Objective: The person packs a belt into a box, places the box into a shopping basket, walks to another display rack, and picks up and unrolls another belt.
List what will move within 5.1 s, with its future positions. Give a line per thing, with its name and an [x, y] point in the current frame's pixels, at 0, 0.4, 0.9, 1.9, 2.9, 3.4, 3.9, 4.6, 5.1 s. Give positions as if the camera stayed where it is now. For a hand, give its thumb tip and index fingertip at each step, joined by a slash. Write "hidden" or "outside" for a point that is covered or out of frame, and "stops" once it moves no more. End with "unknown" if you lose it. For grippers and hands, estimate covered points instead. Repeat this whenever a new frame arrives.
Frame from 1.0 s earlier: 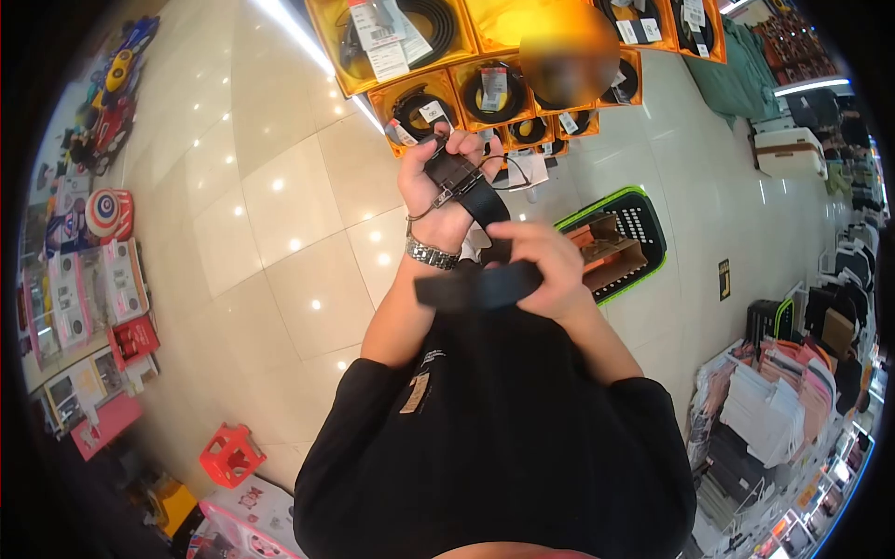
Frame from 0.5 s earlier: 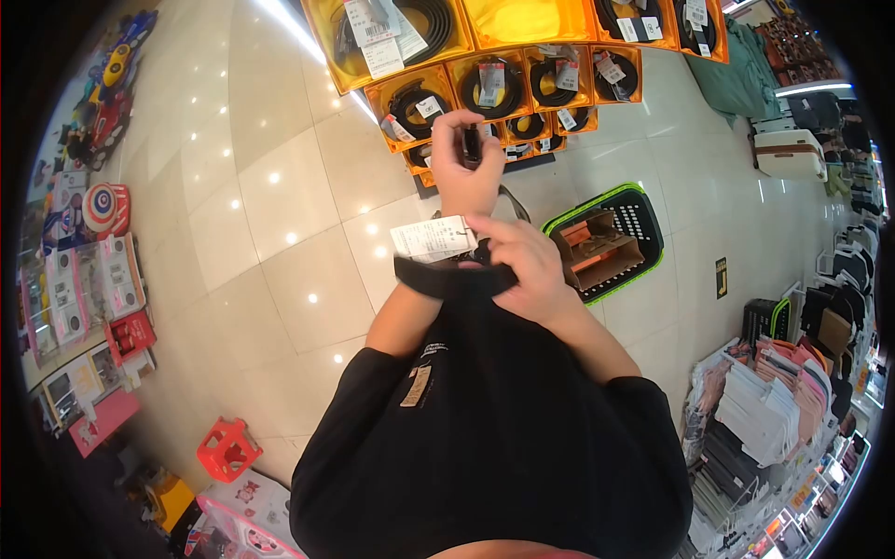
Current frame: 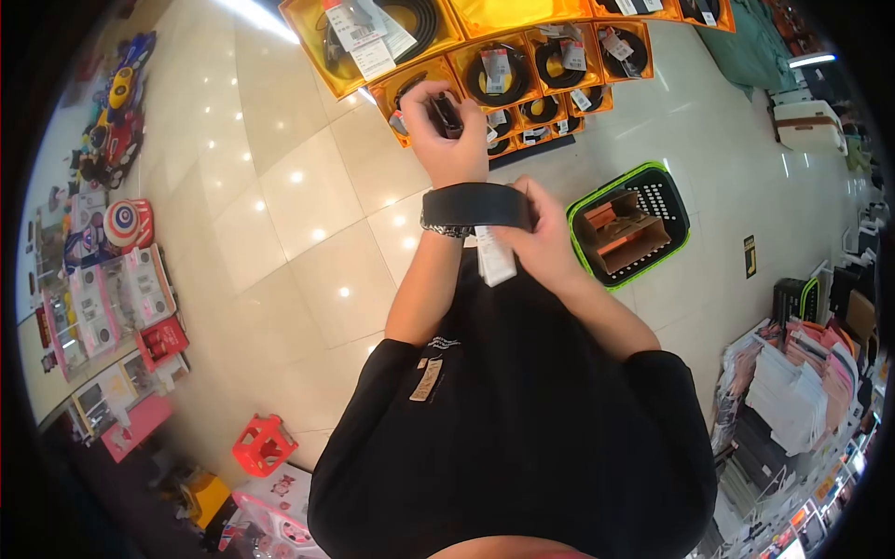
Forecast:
black leather belt with tags: [475, 205] [524, 98] [520, 145] [596, 270] [657, 177] [684, 170] [665, 217] [704, 218] [687, 216]
left hand: [468, 102]/[446, 85] [491, 130]/[478, 105] [490, 155]/[467, 122] [531, 235]/[501, 179] [627, 223]/[605, 166] [655, 224]/[653, 183] [682, 271]/[708, 248] [686, 282]/[709, 265] [609, 216]/[593, 175]
right hand: [487, 222]/[502, 203] [535, 133]/[556, 134] [546, 162]/[566, 144] [594, 251]/[605, 220] [653, 210]/[673, 173] [659, 161]/[638, 175] [638, 178]/[623, 194] [686, 173]/[693, 167] [679, 179]/[680, 174]

